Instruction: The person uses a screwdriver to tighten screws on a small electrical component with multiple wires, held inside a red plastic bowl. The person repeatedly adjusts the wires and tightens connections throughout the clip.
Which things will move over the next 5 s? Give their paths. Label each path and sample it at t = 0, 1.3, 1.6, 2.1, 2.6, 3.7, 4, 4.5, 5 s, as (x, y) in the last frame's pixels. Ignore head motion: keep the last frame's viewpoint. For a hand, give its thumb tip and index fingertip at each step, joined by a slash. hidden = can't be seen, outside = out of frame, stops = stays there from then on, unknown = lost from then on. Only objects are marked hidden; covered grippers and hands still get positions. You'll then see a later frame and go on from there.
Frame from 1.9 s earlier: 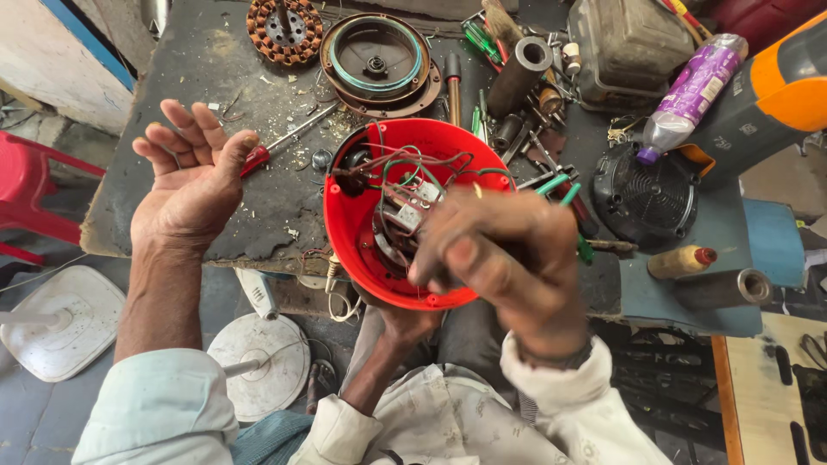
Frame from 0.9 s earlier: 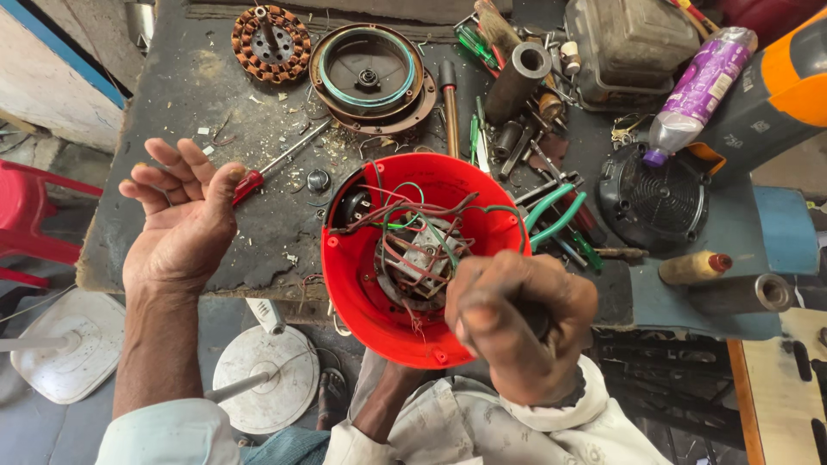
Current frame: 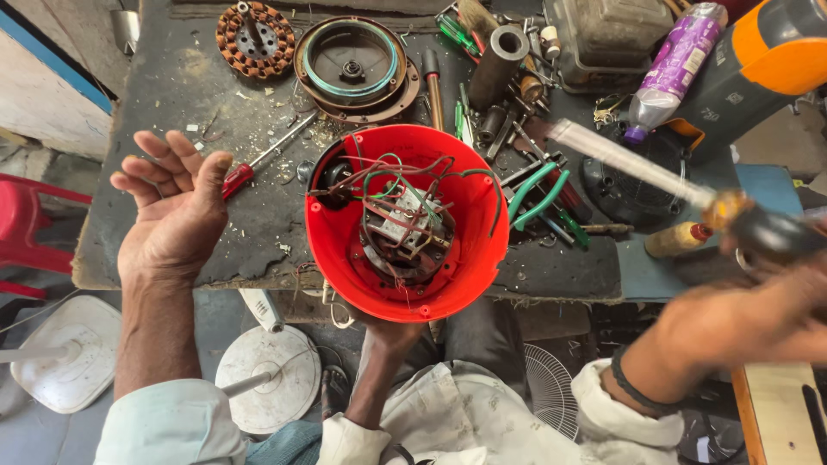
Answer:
black and yellow handled screwdriver: (704, 200) (497, 203) (499, 201) (499, 201) (499, 201) hidden hidden hidden hidden
bunch of red and green motor wires: (411, 177) (417, 182) (424, 182) (431, 182) (435, 184) (439, 166) (439, 162) (435, 168) (427, 172)
left hand: (144, 179)/(130, 160) (313, 183)/(323, 172) (356, 223)/(355, 206) (394, 187)/(399, 170) (400, 166)/(411, 143) (439, 148)/(442, 125) (429, 139)/(433, 122) (420, 143)/(420, 128) (421, 143)/(421, 130)
right hand: (808, 263)/(819, 252) (493, 230)/(506, 205) (540, 211)/(552, 190) (537, 222)/(481, 194) (508, 185)/(496, 174) (457, 157)/(461, 136) (456, 160)/(464, 132) (450, 159)/(454, 148) (434, 168)/(438, 153)

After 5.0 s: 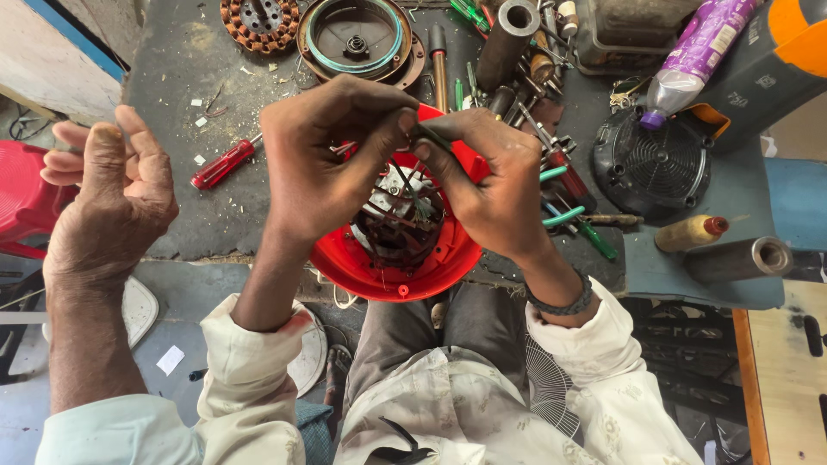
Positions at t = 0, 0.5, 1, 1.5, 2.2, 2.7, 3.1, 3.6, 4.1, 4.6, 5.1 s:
bunch of red and green motor wires: (411, 149) (399, 149) (412, 152) (415, 149) (413, 147) (393, 149) (384, 152) (370, 148) (367, 175) (377, 157) (378, 156)
left hand: (403, 116)/(403, 102) (368, 78)/(364, 76) (414, 114)/(414, 107) (411, 122)/(402, 118) (411, 126)/(401, 123) (356, 87)/(345, 94) (338, 187)/(326, 114) (293, 126)/(297, 104) (267, 196)/(247, 164) (338, 225)/(338, 205) (349, 230)/(342, 212)
right hand: (420, 144)/(424, 128) (421, 149)/(427, 144) (428, 148)/(432, 134) (429, 159)/(446, 95) (425, 154)/(437, 139) (432, 140)/(436, 133) (431, 135)/(438, 128) (430, 136)/(436, 126) (441, 129)/(449, 110) (442, 133)/(429, 128) (442, 133)/(430, 126)

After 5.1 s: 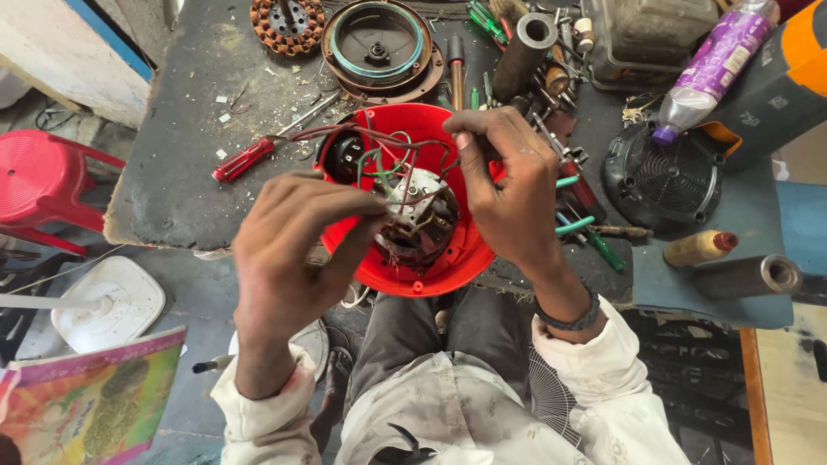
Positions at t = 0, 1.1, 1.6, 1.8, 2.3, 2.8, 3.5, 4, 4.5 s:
bunch of red and green motor wires: (403, 152) (383, 178) (367, 184) (370, 185) (413, 190) (435, 186) (426, 196) (424, 182) (384, 172)
left hand: (372, 222)/(368, 202) (250, 250)/(242, 245) (268, 231)/(259, 227) (303, 239)/(296, 225) (364, 253)/(370, 229) (380, 246)/(389, 225) (337, 256)/(334, 239) (330, 252)/(323, 236) (346, 236)/(323, 200)
right hand: (465, 134)/(454, 127) (474, 155)/(467, 134) (414, 261)/(376, 249) (387, 244)/(398, 194) (458, 188)/(448, 172) (551, 162)/(512, 151) (575, 289)/(544, 209) (502, 144)/(492, 97) (373, 243)/(332, 214)

